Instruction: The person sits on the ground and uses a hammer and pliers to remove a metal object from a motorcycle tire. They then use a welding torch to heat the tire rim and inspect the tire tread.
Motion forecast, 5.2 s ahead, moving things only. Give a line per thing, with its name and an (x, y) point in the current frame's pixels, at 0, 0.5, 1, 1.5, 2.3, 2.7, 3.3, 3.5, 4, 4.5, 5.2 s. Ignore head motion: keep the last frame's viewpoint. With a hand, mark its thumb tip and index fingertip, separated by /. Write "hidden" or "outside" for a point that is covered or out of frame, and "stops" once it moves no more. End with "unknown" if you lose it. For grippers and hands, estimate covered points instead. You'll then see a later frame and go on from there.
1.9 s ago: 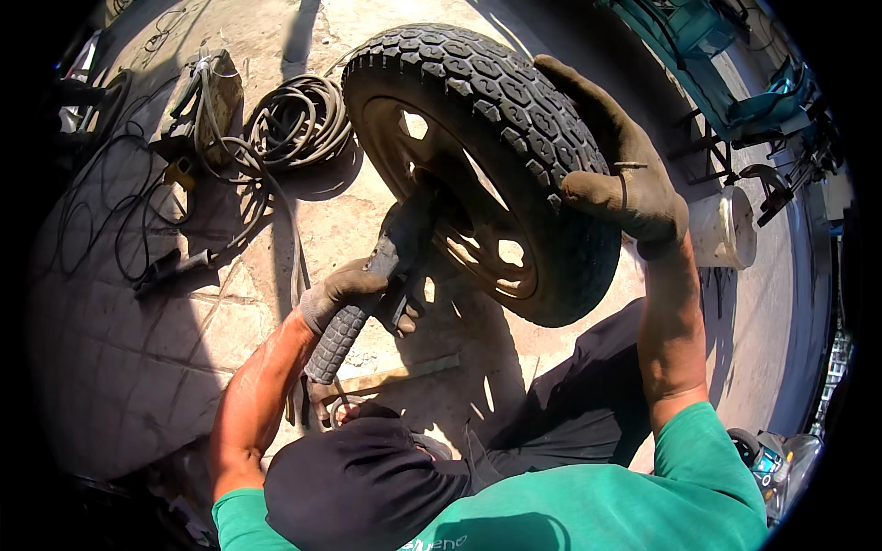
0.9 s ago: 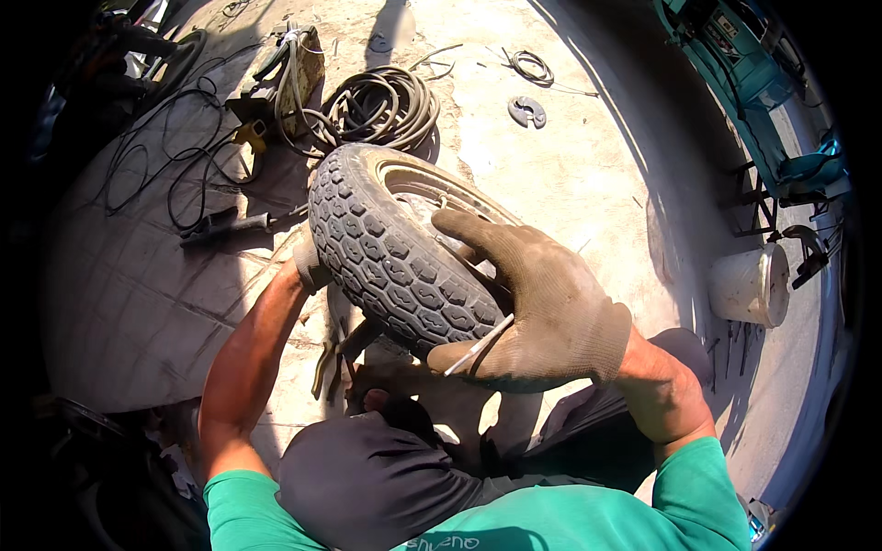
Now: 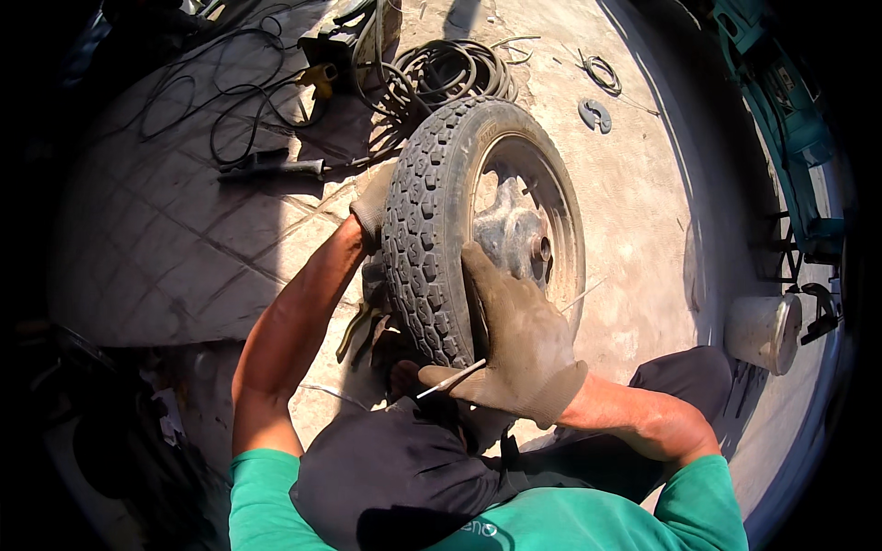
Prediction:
thin welding rod: (507, 344) (467, 392) (491, 327) (508, 320) (556, 234) (580, 186) (609, 205) (612, 219) (596, 198) (582, 232) (613, 211)
black welding electrode holder with cable: (271, 168) (271, 168) (271, 168) (271, 168) (271, 168) (271, 168) (271, 168) (271, 168) (265, 174) (263, 187) (129, 243)
small rusty metal piece: hidden hidden hidden hidden hidden hidden (548, 198) (558, 230) hidden hidden hidden
left hand: (430, 190)/(443, 175) (465, 181)/(474, 167) (432, 158)/(441, 146) (402, 171)/(411, 159) (345, 275)/(340, 269) (318, 231)/(318, 226) (523, 213)/(529, 164) (328, 168)/(338, 151) (289, 148)/(293, 178) (261, 191)/(270, 185) (138, 228)/(144, 213)
right hand: (442, 370)/(480, 243) (434, 395)/(488, 273) (441, 343)/(445, 260) (452, 330)/(453, 263) (504, 243)/(500, 221) (533, 185)/(522, 172) (564, 193)/(542, 194) (575, 196)/(548, 194) (562, 193)/(538, 220) (550, 188)/(522, 212) (580, 177)/(551, 185)

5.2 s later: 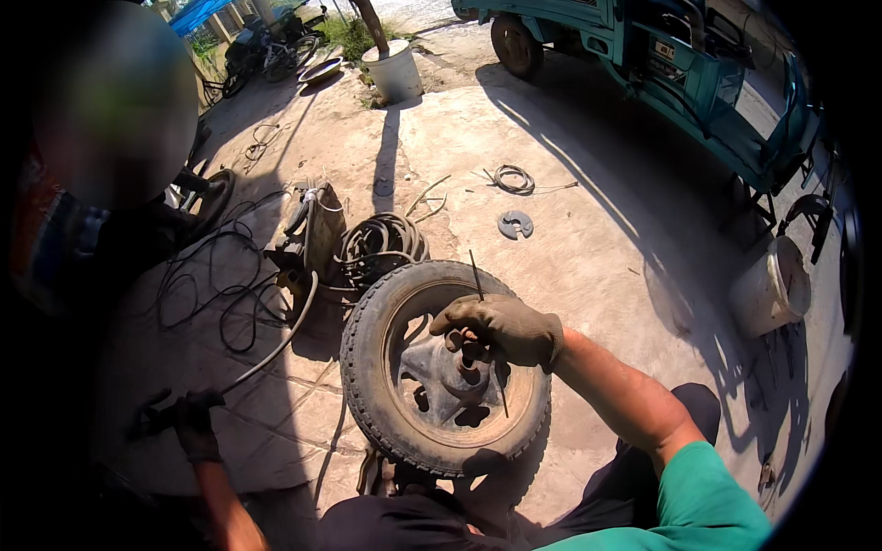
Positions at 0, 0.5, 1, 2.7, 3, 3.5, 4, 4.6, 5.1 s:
thin welding rod: (489, 331) (494, 338) hidden (377, 186) (394, 195) (430, 237) (467, 338) (530, 395) (503, 359)
black welding electrode holder with cable: (174, 412) (210, 284) (222, 225) (346, 262) (345, 280) (282, 399) (209, 502) (434, 371) (406, 337)
left hand: (180, 401)/(182, 391) (213, 277)/(225, 271) (277, 224)/(296, 223) (359, 311)/(364, 317) (341, 328)/(332, 332) (270, 436)/(260, 434) (204, 541)/(177, 519) (475, 353)/(445, 288) (414, 439)/(448, 335)
right hand: (451, 321)/(435, 334) (455, 321)/(436, 325) (317, 277)/(330, 239) (369, 244)/(367, 227) (376, 235)/(375, 218) (415, 252)/(419, 244) (413, 356)/(409, 340) (444, 378)/(430, 361) (446, 341)/(416, 324)

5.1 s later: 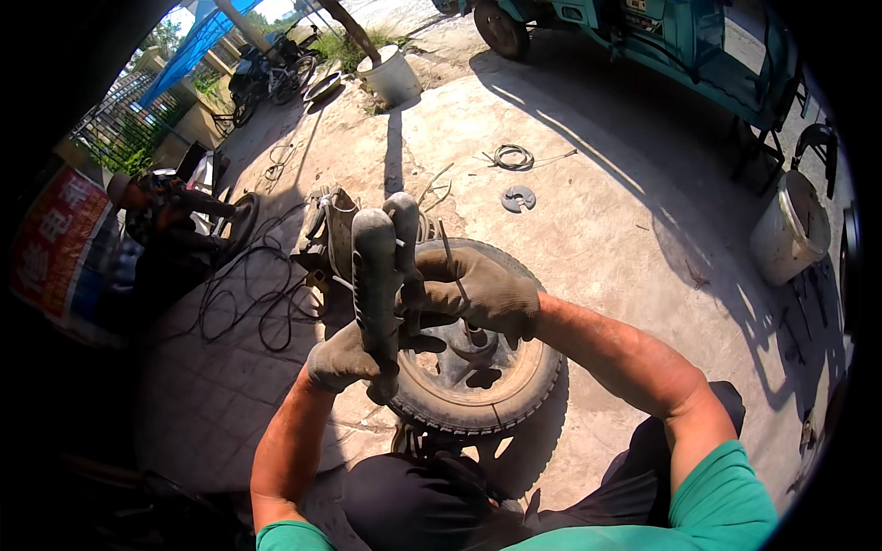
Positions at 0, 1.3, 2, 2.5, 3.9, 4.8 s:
thin welding rod: (466, 303) (440, 276) (398, 316) (397, 322) (302, 360) (344, 361)
black welding electrode holder with cable: (380, 292) (308, 363) (356, 354) (367, 357) (336, 422) (356, 406)
yellow-handled pliers: (404, 438) (404, 438) (404, 438) (404, 438) (404, 438) (398, 455)
small rusty metal piece: hidden hidden hidden hidden (472, 322) (498, 332)
left hand: (393, 377)/(428, 293) (319, 383)/(318, 364) (366, 403)/(364, 374) (369, 403)/(375, 375) (324, 414)/(352, 415) (394, 447)/(390, 450)
right hand: (407, 289)/(390, 282) (418, 272)/(422, 277) (371, 330)/(382, 333) (391, 332)/(408, 336) (468, 307)/(473, 315) (499, 336)/(496, 330)

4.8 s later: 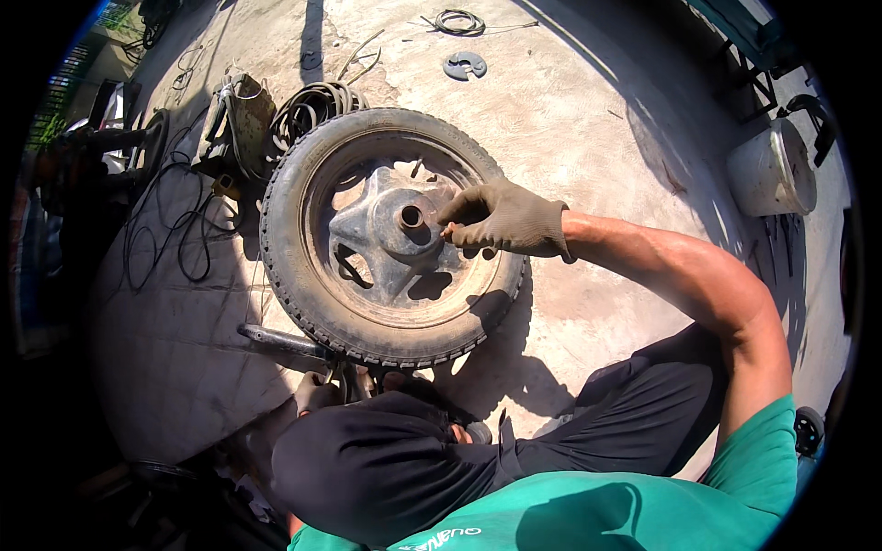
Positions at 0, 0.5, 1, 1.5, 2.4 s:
yellow-handled pliers: (345, 382) (223, 353) (431, 209) (438, 221) (448, 243)
small rusty metal piece: (448, 230) (415, 237) (426, 238) (437, 239) (413, 250)
left hand: (339, 372)/(336, 375) (237, 392)/(224, 364) (407, 252)/(398, 220) (388, 247)/(393, 220) (408, 273)/(408, 256)
right hand: (450, 237)/(446, 225) (418, 246)/(410, 238) (449, 193)/(415, 215) (431, 246)/(437, 238) (437, 262)/(453, 260)

